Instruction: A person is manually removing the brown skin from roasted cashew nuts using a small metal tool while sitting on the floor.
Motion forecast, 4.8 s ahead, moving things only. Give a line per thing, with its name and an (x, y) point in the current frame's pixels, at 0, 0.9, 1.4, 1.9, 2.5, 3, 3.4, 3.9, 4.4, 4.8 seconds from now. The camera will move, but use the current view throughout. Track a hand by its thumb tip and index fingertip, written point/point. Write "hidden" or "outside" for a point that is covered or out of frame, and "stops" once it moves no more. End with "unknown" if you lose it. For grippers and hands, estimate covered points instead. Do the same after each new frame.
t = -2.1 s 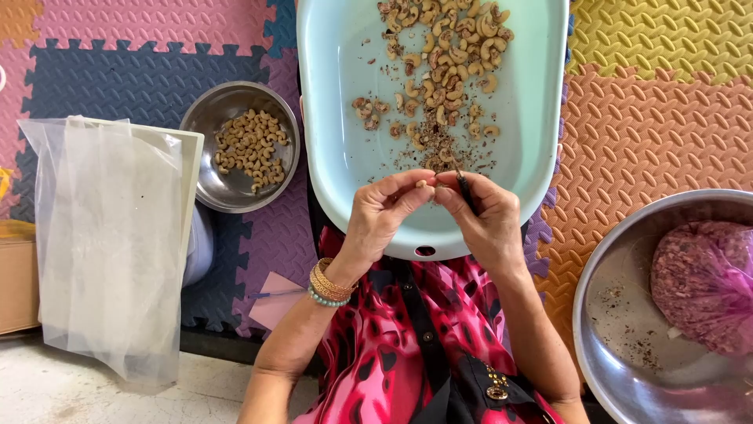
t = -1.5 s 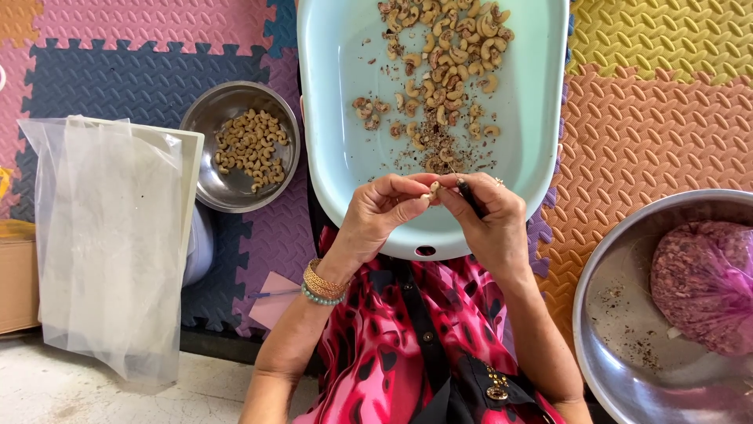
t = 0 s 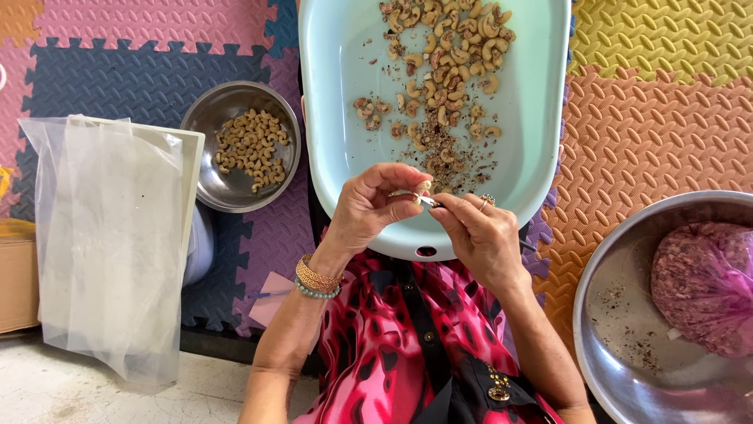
pale cashew nut: (424, 187) (384, 194) (436, 160) stops
small black-handled knife: (437, 204) (406, 211) (449, 184) (449, 182) (453, 178) (455, 180) (458, 180) (452, 185) (457, 178) (451, 180)
left hand: (423, 209)/(417, 173) (385, 211)/(379, 184) (431, 181)/(432, 140) (434, 186)/(430, 142) (428, 178)/(425, 136) (426, 181)/(427, 140) (431, 180)/(428, 133) (435, 184)/(427, 137) (427, 162)/(435, 150) (443, 185)/(441, 143)
right hand: (437, 208)/(433, 198) (419, 223)/(405, 206) (454, 190)/(443, 176) (456, 187)/(445, 173) (459, 185)/(450, 176) (462, 183)/(450, 181) (467, 180)/(447, 187) (458, 188)/(449, 179) (458, 178)/(446, 164) (454, 183)/(441, 167)

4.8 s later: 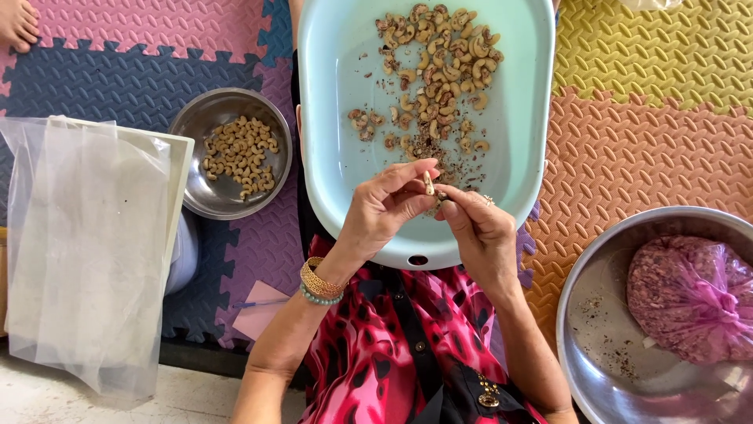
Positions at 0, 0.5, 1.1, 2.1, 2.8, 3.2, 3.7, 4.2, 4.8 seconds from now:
small black-handled knife: (444, 198) (444, 200) (441, 198) (460, 203) (453, 197) (442, 200) stops
left hand: (436, 202)/(434, 162) (431, 199)/(435, 165) (429, 202)/(432, 170) (429, 202)/(438, 174) (427, 199)/(421, 171) (425, 198)/(411, 176) (423, 193)/(404, 183) (421, 196)/(401, 191) (422, 197)/(400, 190)

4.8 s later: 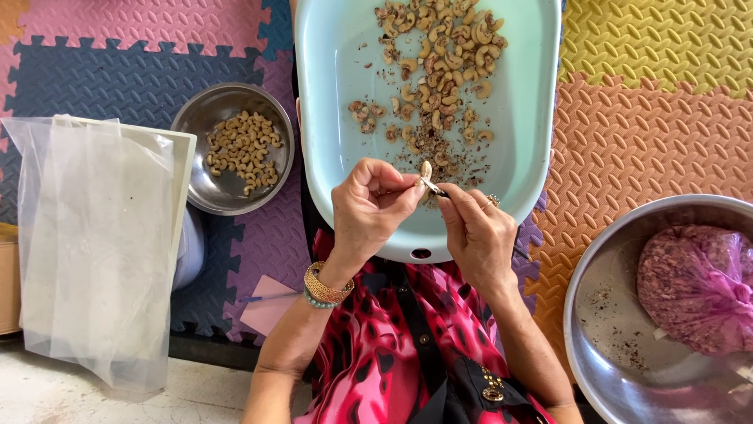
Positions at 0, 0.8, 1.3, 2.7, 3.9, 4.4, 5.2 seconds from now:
pale cashew nut: (425, 171) (434, 182) (439, 187) (426, 176) (435, 182) (436, 177) (441, 191)
small black-handled knife: (441, 192) (468, 195) (468, 193) (440, 196) (446, 194) (474, 195) (473, 179)
left hand: (423, 190)/(401, 183) (428, 199)/(412, 182) (432, 202)/(427, 187) (424, 192)/(399, 185) (427, 197)/(406, 177) (427, 180)/(429, 168) (437, 201)/(441, 182)
right hand: (447, 198)/(439, 188) (443, 191)/(444, 178) (445, 186)/(444, 181) (445, 200)/(439, 191) (452, 196)/(446, 201) (446, 197)/(455, 172) (449, 179)/(450, 187)

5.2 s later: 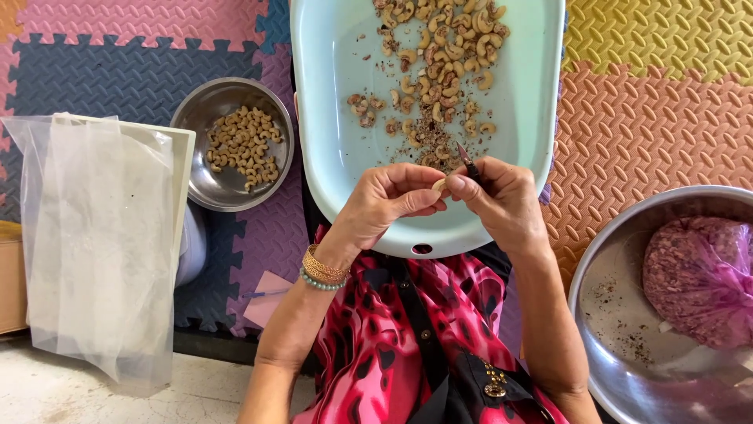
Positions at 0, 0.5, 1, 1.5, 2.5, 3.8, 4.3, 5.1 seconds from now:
pale cashew nut: (440, 185) (440, 184) (435, 178) (434, 179) (430, 178) (431, 178) (364, 211) (423, 170)
small black-handled knife: (473, 172) (473, 179) (455, 192) (451, 196) (444, 195) (446, 192) (377, 224) (449, 178)
left hand: (436, 195)/(440, 176) (436, 197)/(441, 174) (436, 194)/(438, 162) (435, 195)/(433, 166) (431, 194)/(427, 168) (429, 194)/(428, 170) (367, 223)/(360, 204) (424, 182)/(422, 163)
right hand: (448, 172)/(449, 181) (451, 177)/(453, 174) (458, 198)/(452, 181) (452, 199)/(447, 186) (449, 197)/(444, 187) (451, 194)/(445, 187) (380, 227)/(375, 217) (454, 181)/(438, 166)

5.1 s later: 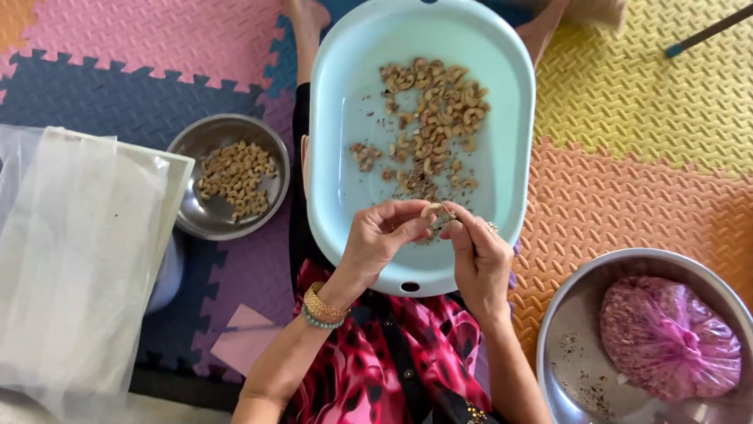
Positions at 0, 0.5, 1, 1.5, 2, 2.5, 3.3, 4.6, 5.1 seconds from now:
pale cashew nut: (431, 210) (440, 197) (440, 198) (436, 193) (432, 196) (433, 199) (429, 201) stops
small black-handled knife: (453, 218) (449, 216) (448, 215) (445, 211) (455, 206) (445, 218) (441, 218) stops
right hand: (458, 221)/(444, 207) (454, 221)/(448, 204) (452, 219)/(449, 204) (448, 214)/(447, 200) (462, 213)/(455, 198) (449, 222)/(442, 209) (446, 221)/(442, 210) stops

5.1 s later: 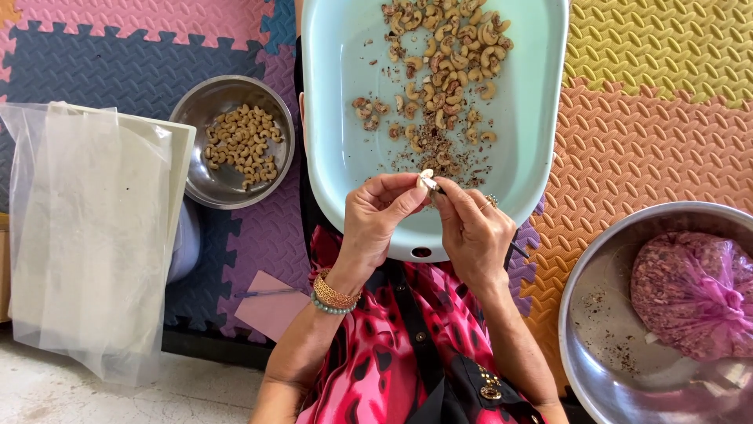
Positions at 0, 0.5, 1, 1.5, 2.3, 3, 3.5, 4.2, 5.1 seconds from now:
pale cashew nut: (425, 177) (427, 175) (426, 173) (428, 182) (434, 180) (432, 193) (428, 185) stops
small black-handled knife: (439, 191) (443, 192) (440, 192) (460, 183) (470, 194) (466, 198) (443, 205) stops
left hand: (427, 188)/(420, 175) (425, 186)/(422, 170) (426, 187)/(422, 170) (425, 192)/(423, 178) (436, 186)/(437, 162) (437, 214)/(440, 179) (430, 206)/(433, 172) (426, 212)/(427, 175) (428, 206)/(426, 171)
right hand: (443, 192)/(437, 181) (444, 197)/(438, 183) (446, 196)/(440, 182) (460, 182)/(455, 171) (445, 193)/(445, 196) (441, 196)/(435, 194) (445, 206)/(437, 196) stops

